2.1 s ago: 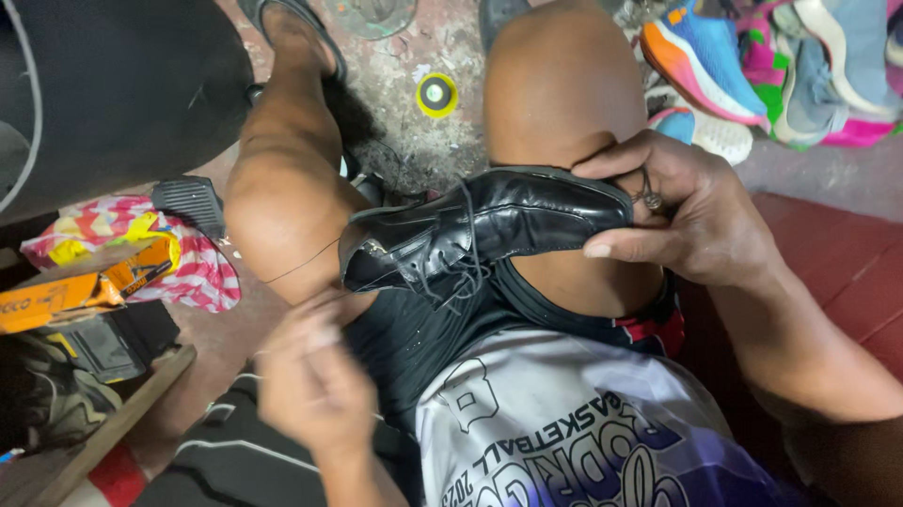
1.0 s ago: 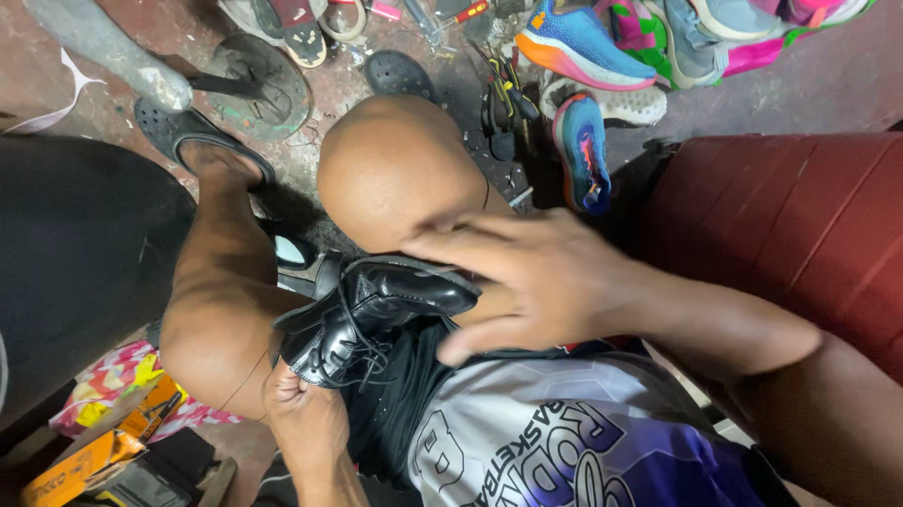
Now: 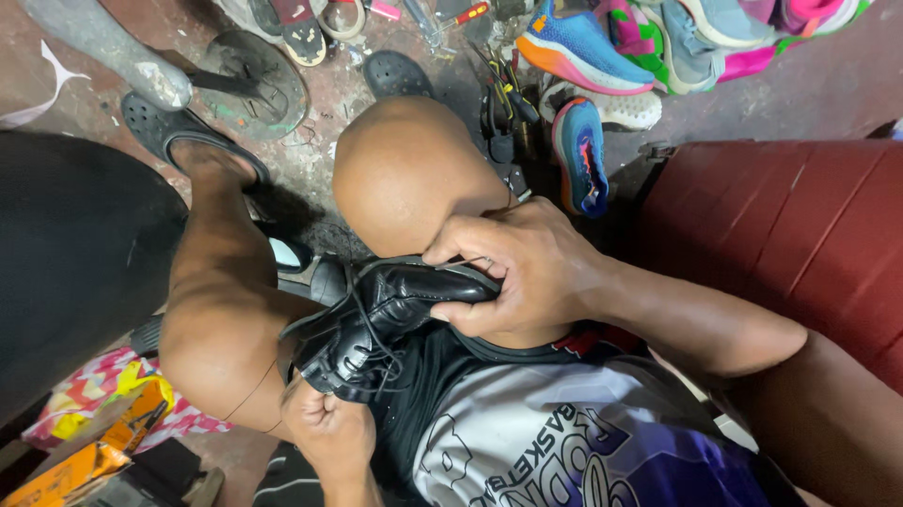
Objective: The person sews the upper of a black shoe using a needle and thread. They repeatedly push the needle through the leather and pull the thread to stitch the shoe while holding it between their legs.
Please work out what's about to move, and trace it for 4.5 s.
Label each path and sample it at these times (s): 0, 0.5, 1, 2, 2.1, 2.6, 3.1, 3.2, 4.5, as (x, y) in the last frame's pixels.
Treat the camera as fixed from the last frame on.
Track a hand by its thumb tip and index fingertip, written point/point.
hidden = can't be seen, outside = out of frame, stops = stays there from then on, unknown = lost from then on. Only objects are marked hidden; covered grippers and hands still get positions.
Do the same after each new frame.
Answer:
black leather lace-up shoe: (387, 317) (387, 310) (381, 312) (386, 412) (357, 451) (299, 498) (292, 506) (298, 505) (366, 347)
black sewing thread: (254, 390) (255, 381) (250, 378) (478, 288) (468, 286) (499, 257) (465, 294) (462, 303) (496, 239)
left hand: (354, 361)/(354, 367) (340, 365)/(335, 391) (327, 393)/(330, 403) (321, 440)/(322, 393) (275, 506)/(275, 460) outside outside outside (472, 282)/(484, 249)
right hand: (447, 317)/(439, 259) (444, 309)/(442, 259) (438, 300)/(442, 254) (530, 222)/(498, 211) (518, 208)/(493, 197) (461, 367)/(419, 364) outside outside (532, 307)/(488, 302)

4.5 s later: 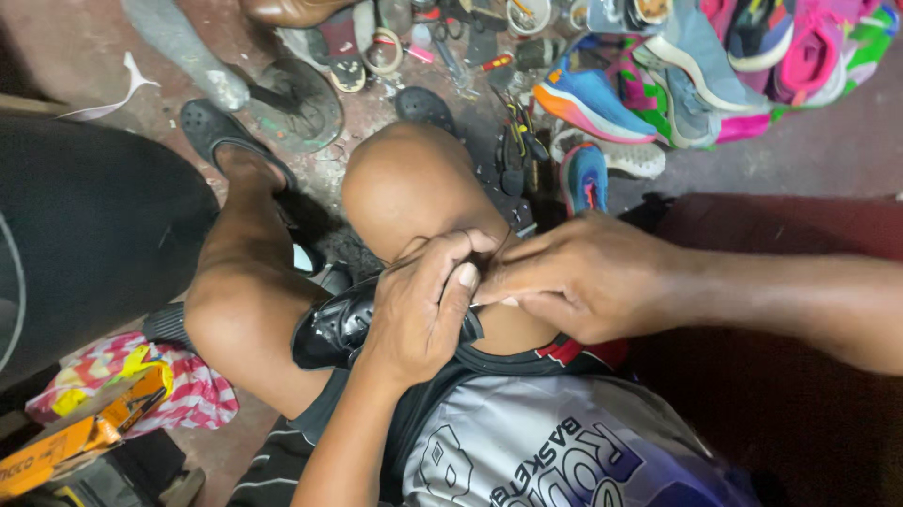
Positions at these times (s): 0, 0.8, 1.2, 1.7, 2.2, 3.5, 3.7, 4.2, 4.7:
black leather lace-up shoe: (370, 318) (388, 292) (386, 296) (386, 316) (376, 307) (393, 311) (408, 315) (402, 317) (399, 314)
wooden-handled stitching awl: hidden hidden hidden hidden hidden hidden (556, 290) (586, 256) hidden
black sewing thread: (497, 246) (500, 243) (500, 243) (500, 243) (500, 243) (489, 242) (278, 353) (265, 365) (270, 343)
left hand: (471, 271)/(485, 245) (487, 310)/(471, 265) (484, 310)/(469, 269) (393, 332)/(350, 325) (483, 326)/(449, 284) (331, 398)/(312, 374) (184, 446)/(178, 452) (399, 378)/(376, 335) (408, 385)/(425, 300)
right hand: (523, 306)/(483, 298) (553, 284)/(514, 270) (552, 298)/(514, 275) (551, 332)/(509, 301) (559, 296)/(509, 281) (537, 300)/(526, 290) (552, 301)/(532, 292) (562, 283)/(528, 271) (556, 297)/(520, 282)

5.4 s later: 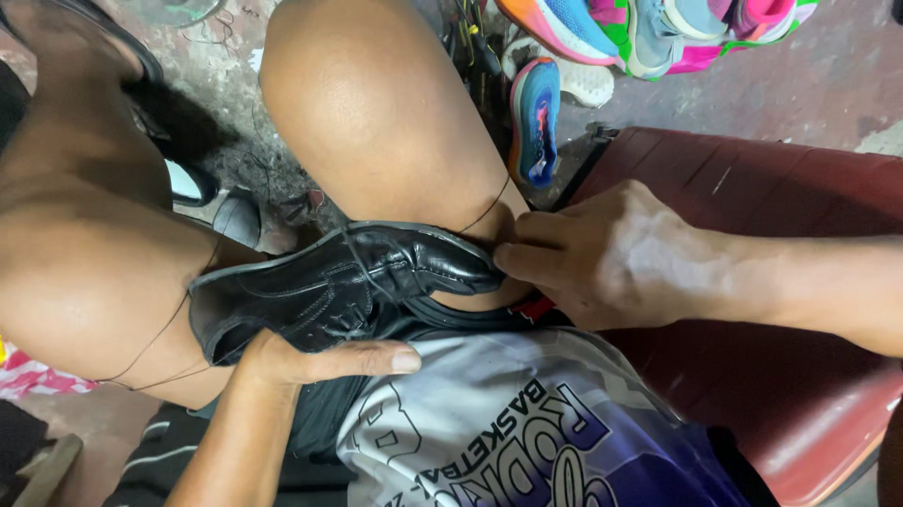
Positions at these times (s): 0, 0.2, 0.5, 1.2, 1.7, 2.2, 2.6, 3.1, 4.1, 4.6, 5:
black leather lace-up shoe: (346, 286) (338, 281) (337, 292) (377, 264) (352, 309) (336, 296) (354, 285) (364, 287) (350, 287) (348, 286) (340, 286)
wooden-handled stitching awl: hidden hidden hidden (583, 175) (543, 237) (576, 224) (576, 224) (576, 224) hidden hidden hidden
black sewing thread: (152, 338) (145, 339) (145, 351) (162, 368) (147, 400) (142, 407) (160, 386) (168, 366) (156, 376) stops
left hand: (408, 363)/(410, 264) (408, 355)/(406, 254) (373, 358)/(378, 247) (218, 402)/(197, 404) (273, 370)/(253, 359) (293, 367)/(282, 361) (328, 338)/(325, 346) (369, 324)/(371, 294) (365, 318)/(372, 287) (362, 317)/(374, 283) (357, 313)/(368, 271)
right hand: (540, 271)/(512, 254) (519, 264)/(519, 259) (519, 267)/(527, 258) (548, 217)/(529, 211) (501, 309)/(450, 249) (407, 374)/(368, 367) (426, 368)/(379, 371) (451, 383)/(392, 382) (545, 290)/(525, 275) (535, 292)/(534, 283) (540, 295)/(529, 277)

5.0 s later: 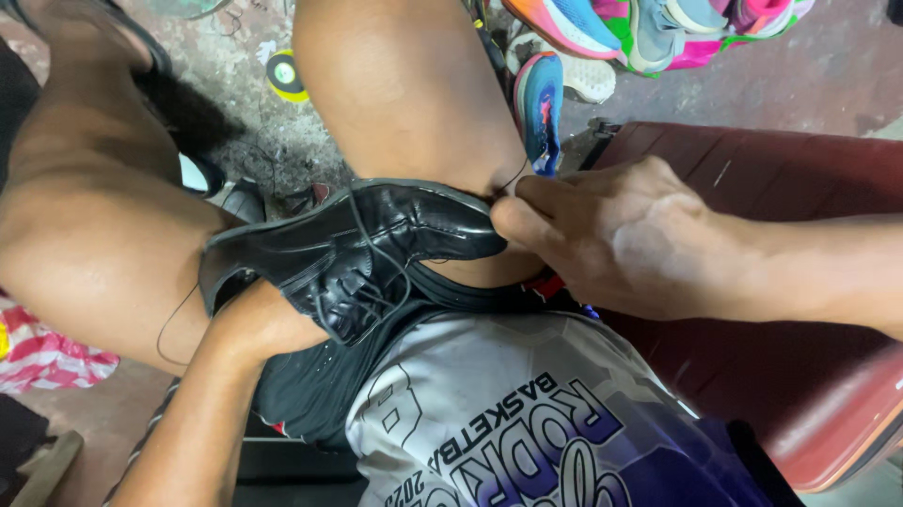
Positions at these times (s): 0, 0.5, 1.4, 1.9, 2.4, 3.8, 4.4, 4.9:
black leather lace-up shoe: (350, 253) (347, 244) (345, 256) (354, 250) (397, 248) (416, 272) (438, 261) (354, 260)
wooden-handled stitching awl: hidden hidden (568, 186) (619, 108) (643, 146) (554, 235) (577, 190) (692, 124)
black sewing thread: (169, 324) (164, 309) (500, 213) (513, 176) (542, 194) (418, 259) (500, 233) (570, 208)
left hand: (366, 280)/(377, 239) (359, 275)/(368, 233) (344, 293)/(346, 258) (296, 320)/(306, 285) (551, 256)/(538, 203) (316, 254)/(309, 200) (395, 213)/(398, 165) (529, 251)/(535, 120)
right hand: (549, 249)/(539, 228) (533, 249)/(523, 216) (531, 234)/(587, 177) (573, 164)/(635, 104) (588, 218)/(643, 146) (509, 300)/(484, 253) (539, 235)/(511, 230) (617, 155)/(602, 146)

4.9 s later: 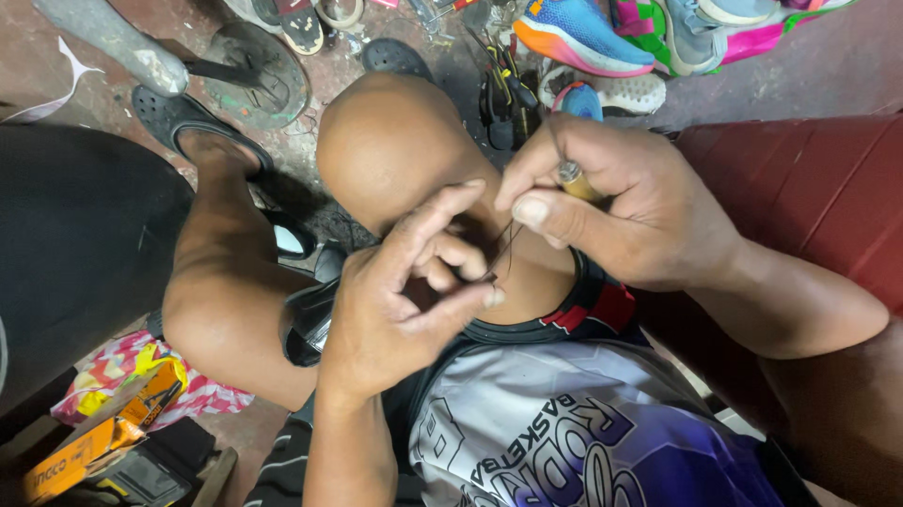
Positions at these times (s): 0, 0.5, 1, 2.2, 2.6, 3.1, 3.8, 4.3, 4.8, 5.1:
black leather lace-up shoe: (332, 313) (355, 301) (352, 301) (385, 289) (392, 282) (381, 298) (376, 296) (382, 295) stops
wooden-handled stitching awl: (570, 173) (557, 193) (547, 207) (519, 214) (511, 197) (511, 223) (499, 222) (503, 237) (482, 245) (485, 238)
black sewing thread: (502, 251) (463, 198) (483, 226) (279, 355) (270, 387) (275, 360) (288, 360) (259, 383) (260, 371) (260, 372)
left hand: (487, 287)/(463, 184) (495, 300)/(416, 166) (492, 288)/(395, 163) (313, 377)/(319, 381) (242, 443)/(268, 444) (348, 375)/(326, 384) (273, 409)/(272, 405) (346, 338)/(357, 323) (348, 323)/(344, 312) (360, 337)/(361, 312)
right hand: (522, 205)/(513, 198) (553, 107)/(549, 91) (600, 211)/(560, 175) (487, 267)/(460, 212) (485, 247)/(462, 196) (481, 276)/(456, 225) (473, 269)/(451, 224) (484, 300)/(441, 201) (450, 311)/(425, 230) (450, 306)/(434, 242)

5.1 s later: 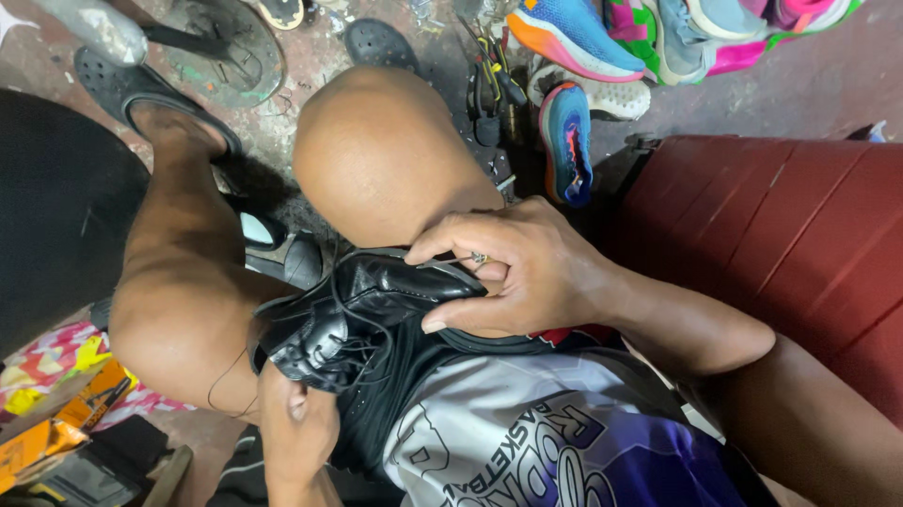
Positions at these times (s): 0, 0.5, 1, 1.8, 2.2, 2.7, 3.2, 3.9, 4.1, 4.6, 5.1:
black leather lace-up shoe: (364, 313) (363, 315) (366, 314) (360, 364) (343, 367) (356, 366) (326, 370) (340, 338) (338, 296) (302, 305) (319, 320)
wooden-handled stitching awl: (480, 258) (481, 255) (546, 244) (430, 265) (366, 281) (318, 323) (292, 318) (301, 291) (324, 325) (314, 341) (325, 333)
black sewing thread: (219, 387) (216, 393) (220, 398) (240, 441) (216, 449) stops
left hand: (334, 351)/(336, 323) (330, 355)/(330, 340) (332, 341)/(330, 328) (356, 355)/(354, 326) (332, 325)/(341, 312) (349, 315)/(366, 302) (337, 319)/(357, 288) (347, 291)/(368, 278) (330, 292)/(355, 275) (334, 283)/(352, 266) (303, 304)/(333, 284)
right hand: (440, 329)/(424, 259) (434, 307)/(439, 268) (479, 277)/(507, 274) (408, 264)/(415, 279) (324, 278)/(339, 292) (283, 338)/(301, 337) (270, 372)/(273, 342) (264, 325)/(269, 303) (290, 361)/(260, 299) (311, 377)/(250, 294) (313, 393)/(251, 304)

